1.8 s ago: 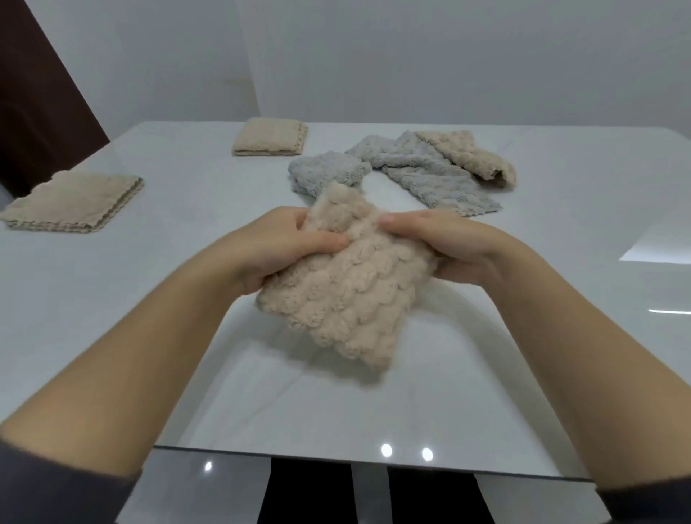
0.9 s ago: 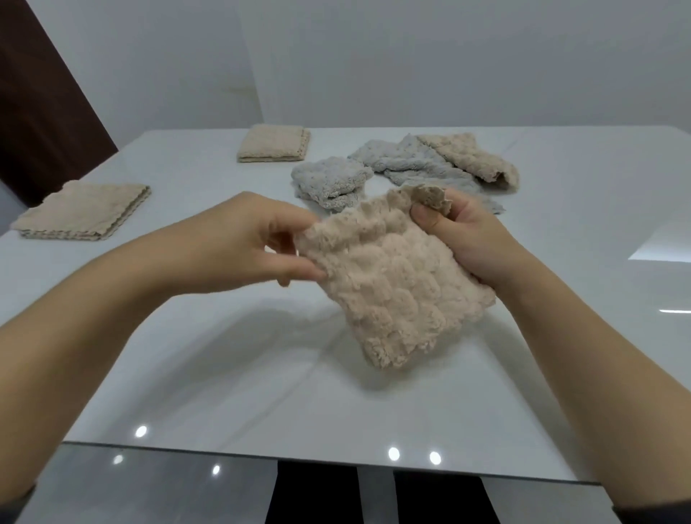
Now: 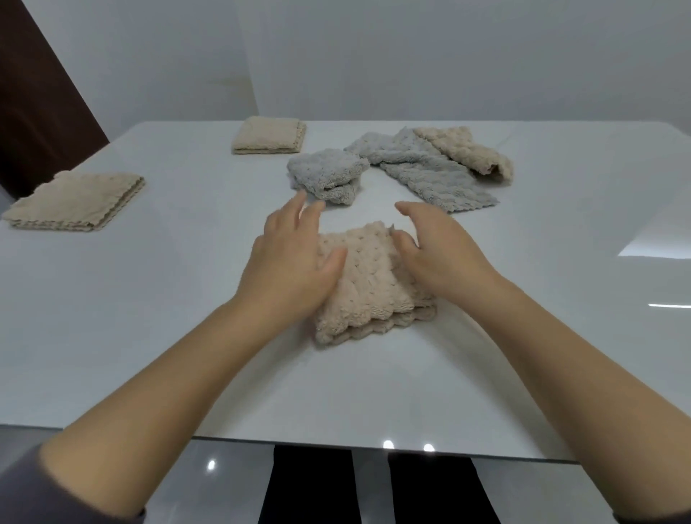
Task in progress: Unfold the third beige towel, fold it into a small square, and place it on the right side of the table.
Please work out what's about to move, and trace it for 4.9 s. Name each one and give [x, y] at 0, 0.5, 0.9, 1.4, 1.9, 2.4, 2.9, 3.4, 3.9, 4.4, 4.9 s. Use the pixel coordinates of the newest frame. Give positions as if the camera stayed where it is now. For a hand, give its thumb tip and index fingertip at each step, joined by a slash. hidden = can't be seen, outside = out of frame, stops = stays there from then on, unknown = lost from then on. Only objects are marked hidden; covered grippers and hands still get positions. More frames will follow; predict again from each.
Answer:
beige textured towel: [367, 283] [363, 288] [357, 289] [352, 292] [335, 301] [332, 304] [335, 304] [329, 320] [332, 300] [356, 312] [345, 283]
left hand: [340, 242]/[322, 197] [353, 280]/[342, 241] [342, 272]/[336, 233] [342, 267]/[339, 252] [354, 269]/[348, 238] [352, 272]/[352, 236] [354, 274]/[349, 237] [356, 274]/[340, 266] [354, 242]/[357, 242] [321, 273]/[323, 270] [317, 240]/[318, 245]
right hand: [397, 224]/[398, 196] [371, 285]/[375, 244] [373, 280]/[375, 241] [393, 257]/[392, 231] [392, 291]/[389, 299] [382, 335]/[374, 337] [425, 315]/[405, 322] [361, 272]/[376, 276] [352, 269]/[357, 265] [371, 258]/[370, 243] [378, 263]/[375, 262]

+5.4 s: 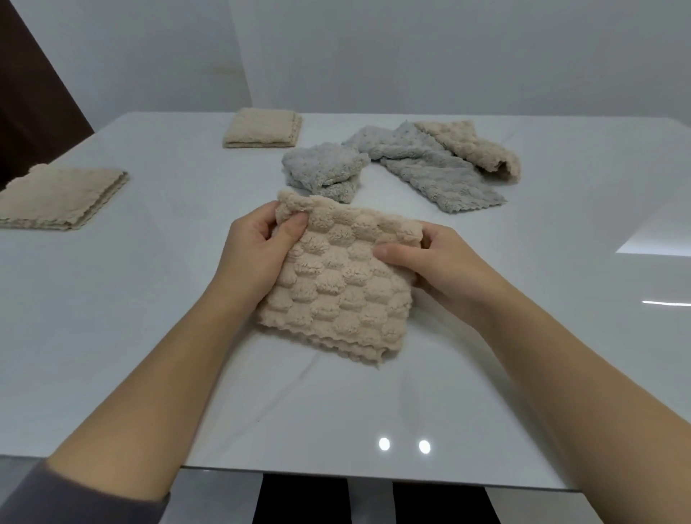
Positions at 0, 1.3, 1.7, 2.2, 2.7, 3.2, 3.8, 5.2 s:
beige textured towel: [341, 277] [469, 142] [526, 117] [514, 144] [452, 122] [385, 181] [492, 233] [554, 212]
beige textured towel: [475, 147] hidden [482, 149] [448, 151] stops
long gray textured towel: [424, 165] [424, 165] [437, 171] [424, 165] [400, 169] stops
left hand: [304, 213]/[315, 214] [400, 139]/[422, 134] [467, 151]/[473, 136] [435, 167]/[434, 160] [409, 67]/[410, 99] [387, 135]/[386, 139] [440, 190]/[442, 209] [491, 178]/[493, 169]
right hand: [374, 253]/[372, 245] [497, 134]/[482, 135] [543, 122]/[529, 121] [532, 150]/[530, 141] [478, 111]/[467, 95] [385, 122]/[372, 131] [515, 174]/[518, 206] [547, 209]/[557, 183]

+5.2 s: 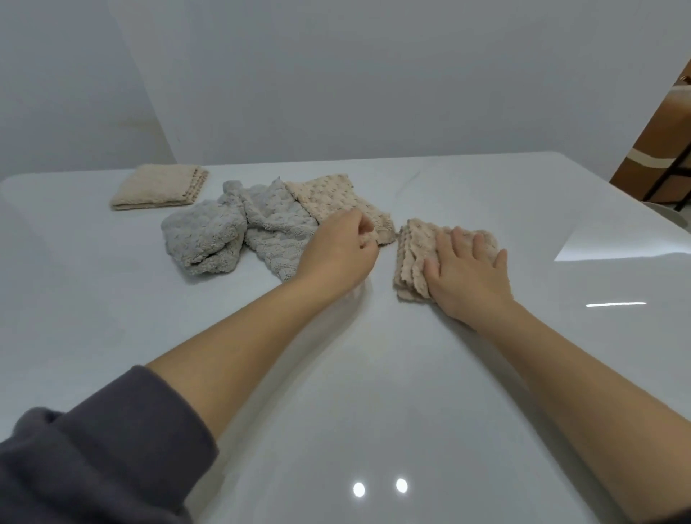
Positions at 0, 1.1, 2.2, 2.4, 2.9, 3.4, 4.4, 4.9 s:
beige textured towel: [443, 259] [332, 278] outside outside outside outside [384, 277] [458, 196]
left hand: [367, 236]/[371, 225] [320, 255]/[310, 170] [53, 432]/outside [36, 432]/outside [58, 448]/[105, 379] [114, 443]/[132, 381] [341, 225]/[317, 230] [422, 199]/[404, 181]
right hand: [432, 258]/[444, 230] [337, 244]/[322, 142] [191, 417]/[225, 392] [185, 407]/[196, 393] [89, 412]/[104, 395] [126, 404]/[124, 365] [411, 252]/[400, 259] [480, 183]/[492, 172]

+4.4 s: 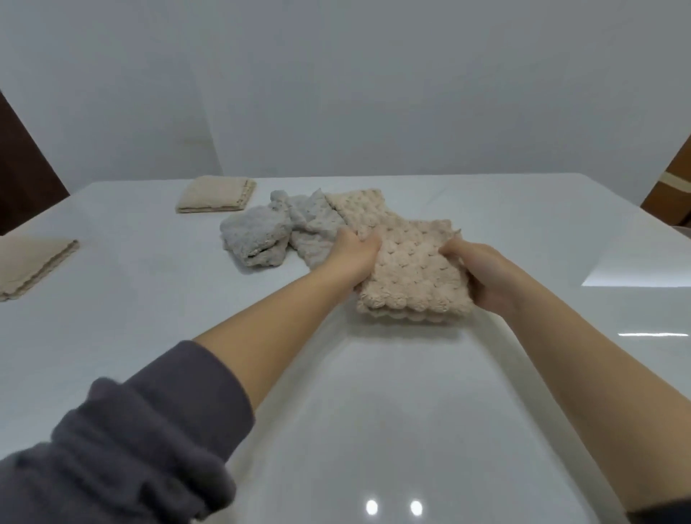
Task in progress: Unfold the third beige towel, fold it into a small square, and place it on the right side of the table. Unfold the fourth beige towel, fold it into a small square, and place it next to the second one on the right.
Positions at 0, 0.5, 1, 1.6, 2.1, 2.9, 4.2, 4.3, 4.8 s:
beige textured towel: [415, 270] [480, 211] [472, 218] [440, 186] stops
beige textured towel: [363, 211] [363, 211] [363, 211] [363, 211] [377, 225] [311, 223] [245, 319] [244, 363] [294, 411]
left hand: [378, 228]/[354, 233] [448, 211]/[432, 195] [406, 221]/[388, 209] [406, 223]/[391, 212] [349, 209]/[336, 213] [252, 166]/[261, 158] [184, 313]/[173, 298] [189, 394]/[185, 372] [259, 328]/[274, 319]
right hand: [437, 253]/[427, 259] [502, 198]/[514, 189] [443, 218]/[452, 204] [428, 189]/[424, 181] [381, 202]/[377, 193] [326, 195]/[306, 186] [301, 286]/[301, 291] [294, 362]/[313, 356] [329, 280]/[320, 275]

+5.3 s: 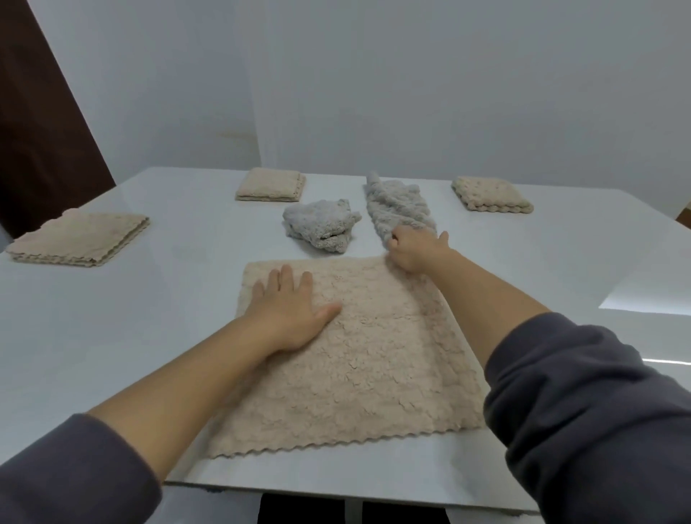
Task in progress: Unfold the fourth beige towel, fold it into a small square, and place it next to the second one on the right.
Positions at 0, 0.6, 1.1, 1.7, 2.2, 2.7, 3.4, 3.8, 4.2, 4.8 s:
beige textured towel: [351, 351] [365, 348] [361, 349] [364, 345] [362, 342] [362, 307] [364, 315] [364, 314] [367, 303] [366, 296]
left hand: [338, 301]/[308, 268] [352, 297]/[331, 262] [331, 339]/[325, 297] [349, 399]/[345, 397] [268, 340]/[251, 350] [280, 275]/[277, 282] [288, 281]/[300, 267] [291, 278]/[282, 277] [284, 260]/[266, 270] [276, 239]/[287, 259]
right hand: [394, 242]/[399, 243] [394, 282]/[402, 256] [381, 336]/[387, 298] [374, 438]/[377, 391] [459, 345]/[461, 357] [444, 265]/[460, 284] [432, 293]/[439, 291] [430, 293]/[448, 297] [441, 267]/[451, 271] [451, 246]/[449, 255]

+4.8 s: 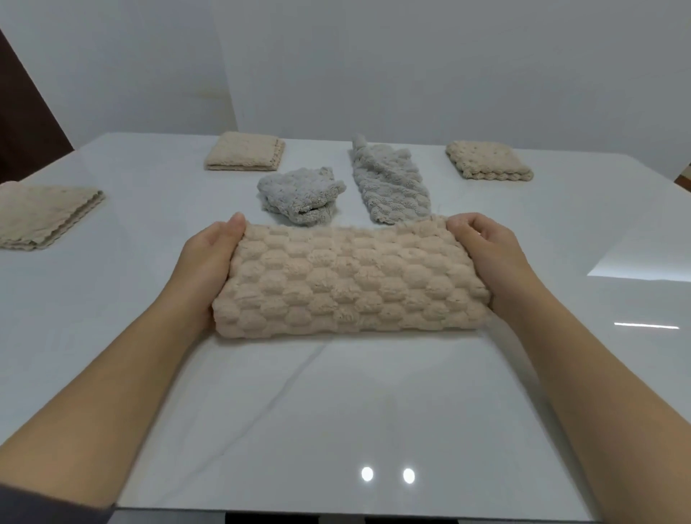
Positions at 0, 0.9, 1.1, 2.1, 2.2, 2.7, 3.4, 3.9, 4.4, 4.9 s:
beige textured towel: [351, 279] [365, 296] [362, 296] [346, 295] [348, 296] [344, 295] [339, 294] [346, 292] [404, 289] [406, 293]
left hand: [243, 215]/[258, 239] [310, 277]/[298, 242] [285, 278]/[270, 242] [276, 273]/[267, 238] [301, 263]/[292, 220] [281, 272]/[272, 244] [254, 267]/[250, 282] [321, 188]/[334, 227] [360, 267]/[378, 256] [386, 296]/[387, 256]
right hand: [447, 220]/[445, 230] [437, 248]/[442, 227] [438, 245]/[444, 229] [402, 278]/[415, 247] [403, 278]/[415, 247] [402, 278]/[415, 247] [337, 284]/[344, 248] [349, 228]/[325, 248] [416, 268]/[408, 265] [434, 278]/[450, 232]

